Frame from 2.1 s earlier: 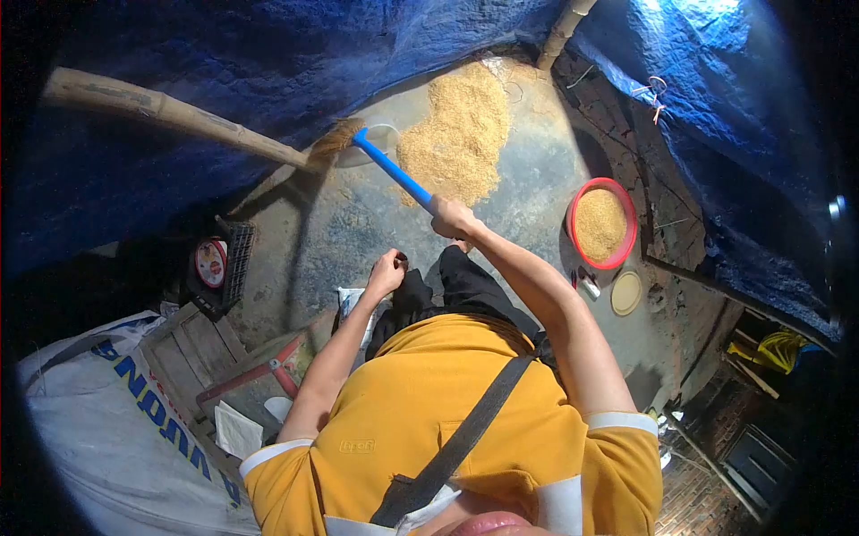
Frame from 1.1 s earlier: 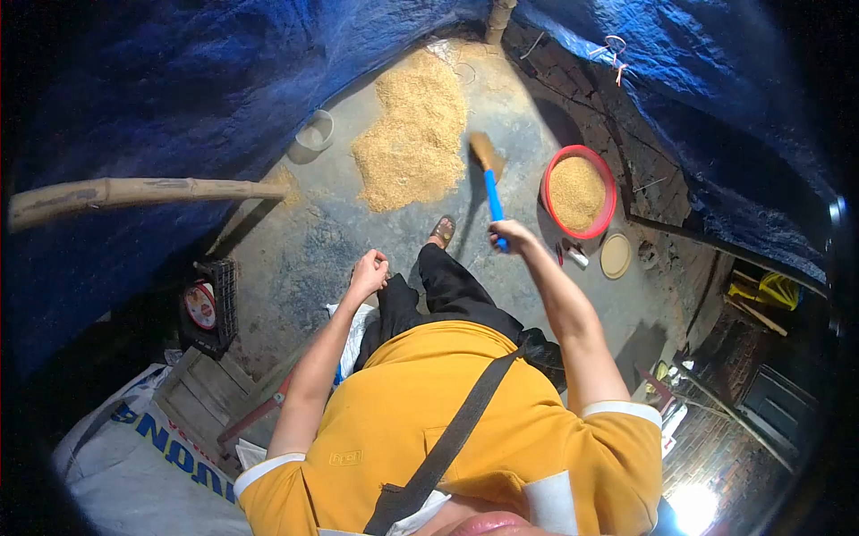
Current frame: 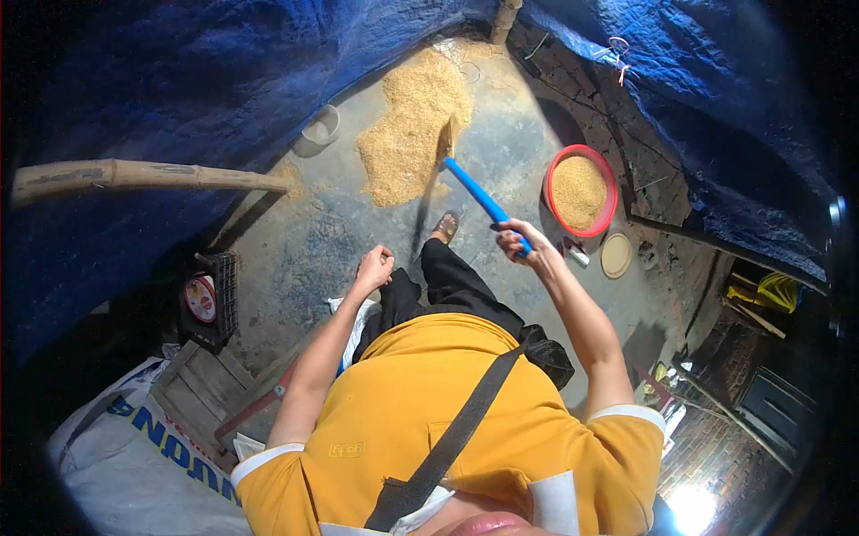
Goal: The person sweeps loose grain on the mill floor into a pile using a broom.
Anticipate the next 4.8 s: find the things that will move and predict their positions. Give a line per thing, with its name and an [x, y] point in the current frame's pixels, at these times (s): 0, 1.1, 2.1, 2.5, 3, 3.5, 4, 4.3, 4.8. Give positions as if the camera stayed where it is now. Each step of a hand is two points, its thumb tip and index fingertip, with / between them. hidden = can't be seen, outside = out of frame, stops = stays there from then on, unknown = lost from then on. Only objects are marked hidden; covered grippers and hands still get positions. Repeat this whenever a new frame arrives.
straw broom with blue handle: [470, 185] [398, 249] [444, 212] [471, 174] [478, 191] [514, 164] [535, 141] [481, 100] [384, 40]
left hand: [390, 257]/[390, 256] [361, 291]/[360, 290] [402, 262]/[399, 260] [395, 258]/[393, 259] [407, 250]/[405, 248] [415, 231]/[413, 231] [468, 192]/[466, 193] [514, 142]/[517, 159] [388, 65]/[385, 66]
right hand: [503, 222]/[509, 229] [460, 301]/[470, 306] [510, 241]/[517, 246] [512, 193]/[517, 198] [543, 224]/[547, 228] [567, 200]/[569, 203] [592, 190]/[593, 196] [535, 142]/[534, 151] [530, 122]/[522, 124]

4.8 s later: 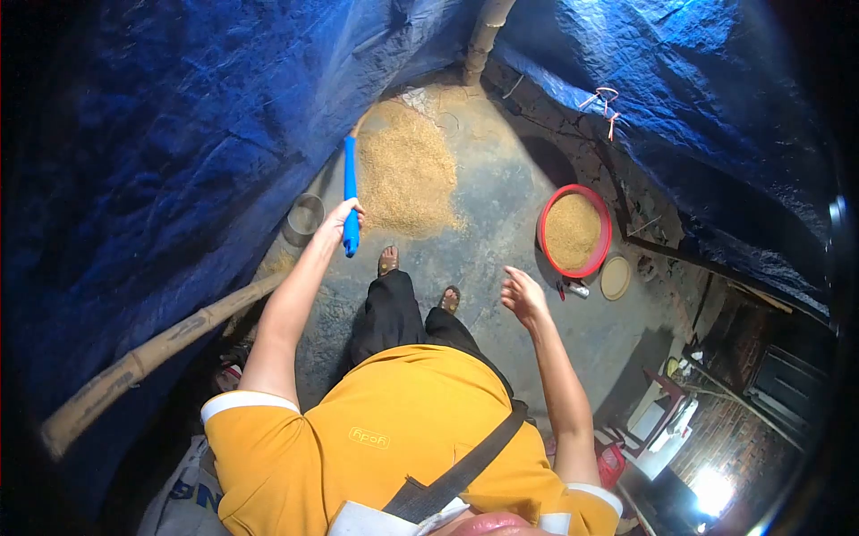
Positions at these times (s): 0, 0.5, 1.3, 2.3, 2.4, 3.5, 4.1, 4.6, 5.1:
straw broom with blue handle: [350, 174] [351, 173] [364, 181] [380, 194] [381, 184] [385, 192] [457, 210] [440, 227] [449, 241]
left hand: [362, 207]/[359, 208] [362, 221]/[358, 219] [344, 244]/[340, 242] [333, 248]/[331, 239] [337, 240]/[334, 232] [334, 233]/[329, 226] [415, 245]/[418, 230] [367, 284]/[374, 257] [404, 260]/[413, 250]
right hand: [515, 272]/[508, 268] [532, 319]/[526, 316] [540, 307]/[534, 303] [535, 321]/[530, 318] [535, 321]/[529, 318] [532, 333]/[527, 330] [540, 348]/[535, 345] stops

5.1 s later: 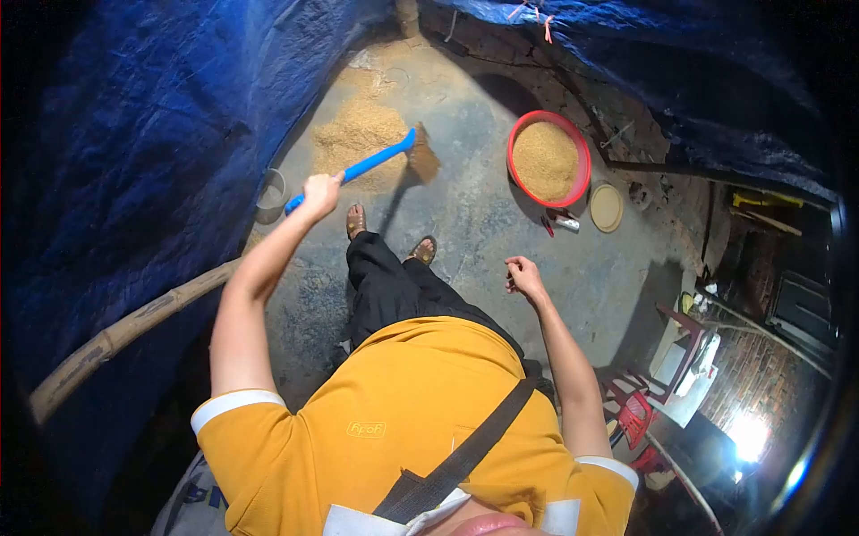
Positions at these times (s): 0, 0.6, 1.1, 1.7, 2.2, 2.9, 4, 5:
straw broom with blue handle: [377, 159] [283, 183] [319, 161] [312, 203] [305, 190] [342, 196] [334, 219] [354, 203]
left hand: [332, 187]/[342, 176] [276, 255]/[268, 241] [335, 188]/[333, 190] [337, 217]/[341, 224] [321, 231]/[326, 236] [357, 207]/[360, 219] [345, 238]/[347, 249] [338, 213]/[348, 221]
right hand: [511, 265]/[507, 264] [499, 244]/[496, 244] [495, 248]/[492, 249] [488, 236]/[485, 236] [493, 236]/[490, 235] [502, 242]/[498, 240] [451, 264]/[449, 263] [445, 299]/[437, 295]

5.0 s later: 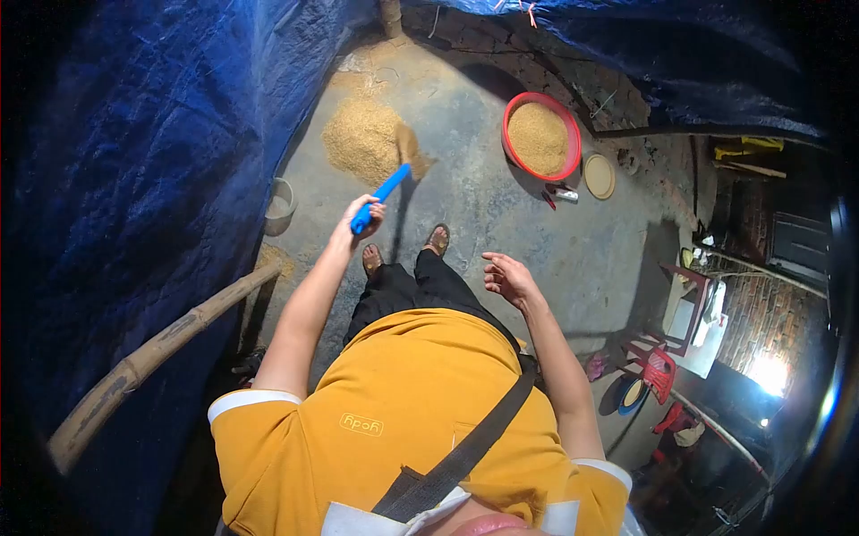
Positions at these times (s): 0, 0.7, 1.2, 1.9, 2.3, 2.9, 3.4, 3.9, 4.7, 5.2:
straw broom with blue handle: [389, 185] [376, 181] [498, 200] [500, 186] [557, 259] [491, 143] [492, 199] [469, 183] [453, 239] [536, 305]
left hand: [376, 197]/[385, 203] [356, 236]/[366, 237] [471, 222]/[469, 230] [426, 231]/[426, 230] [409, 216]/[409, 213] [419, 236]/[417, 232] [388, 230]/[387, 226] [386, 252]/[385, 247] [395, 271]/[394, 266] [419, 291]/[417, 284]
right hand: [496, 259]/[487, 257] [479, 243]/[470, 241] [500, 238]/[501, 241] [520, 243]/[526, 248] [551, 271]/[554, 274] [510, 179]/[513, 184] [467, 219]/[469, 221] [499, 231]/[491, 234] [455, 275]/[464, 281] [518, 330]/[521, 334]

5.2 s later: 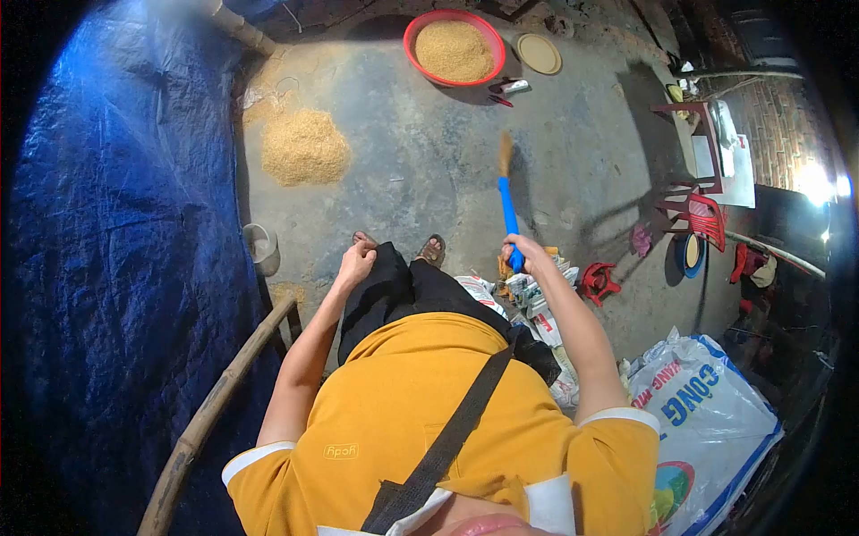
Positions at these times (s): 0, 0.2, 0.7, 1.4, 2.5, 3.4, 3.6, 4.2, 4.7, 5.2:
straw broom with blue handle: [507, 204] [512, 211] [437, 169] [542, 180] [359, 67] [313, 31] [317, 10] [299, 27] [323, 91] [435, 214]
left hand: [372, 252]/[371, 247] [380, 256]/[378, 251] [398, 236]/[397, 230] [396, 201]/[394, 197] [326, 145]/[324, 146] [326, 80]/[324, 84] [320, 77]/[317, 81] [340, 89]/[337, 93] [389, 165]/[384, 169] [462, 217]/[457, 220]
right hand: [503, 239]/[508, 242] [494, 222]/[496, 223] [472, 218]/[479, 220] [526, 189]/[530, 193] [373, 87]/[377, 85] [365, 21]/[372, 20] [370, 5]/[374, 4] outside [398, 37]/[399, 47] [428, 177]/[429, 167]

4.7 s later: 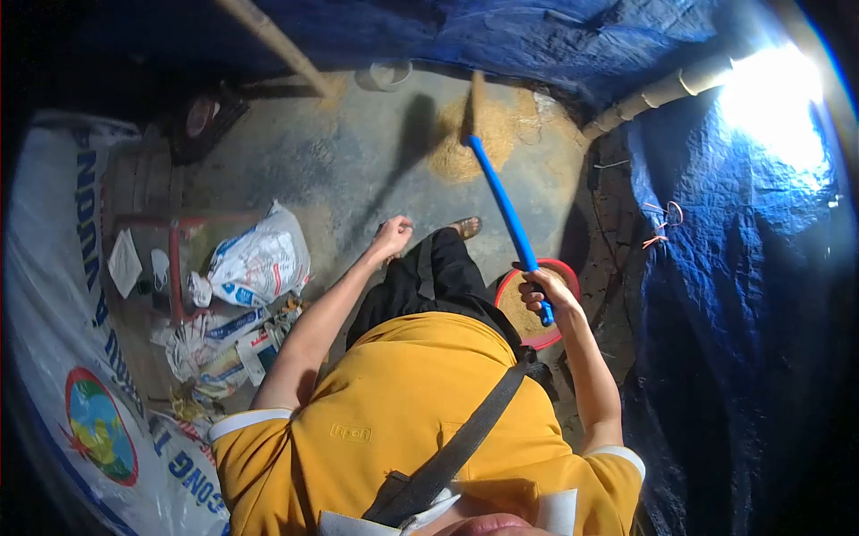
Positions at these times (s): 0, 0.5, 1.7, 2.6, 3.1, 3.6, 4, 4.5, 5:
straw broom with blue handle: [495, 186] [348, 266] [275, 216] [358, 159] [335, 183] [375, 209] [280, 238] [317, 254] [289, 267]
left hand: [409, 230]/[407, 223] [348, 288]/[347, 281] [299, 219]/[299, 226] [374, 176]/[373, 184] [332, 227]/[334, 230] [371, 234]/[375, 239] [284, 272]/[288, 275] [330, 283]/[328, 287] [309, 278]/[310, 284]
right hand: [530, 273]/[521, 271] [385, 266]/[393, 270] [487, 262]/[479, 261] [505, 247]/[495, 245] [500, 247]/[490, 244] [478, 258]/[470, 255] [443, 262]/[435, 259] [442, 275]/[436, 271] [456, 276]/[449, 272]

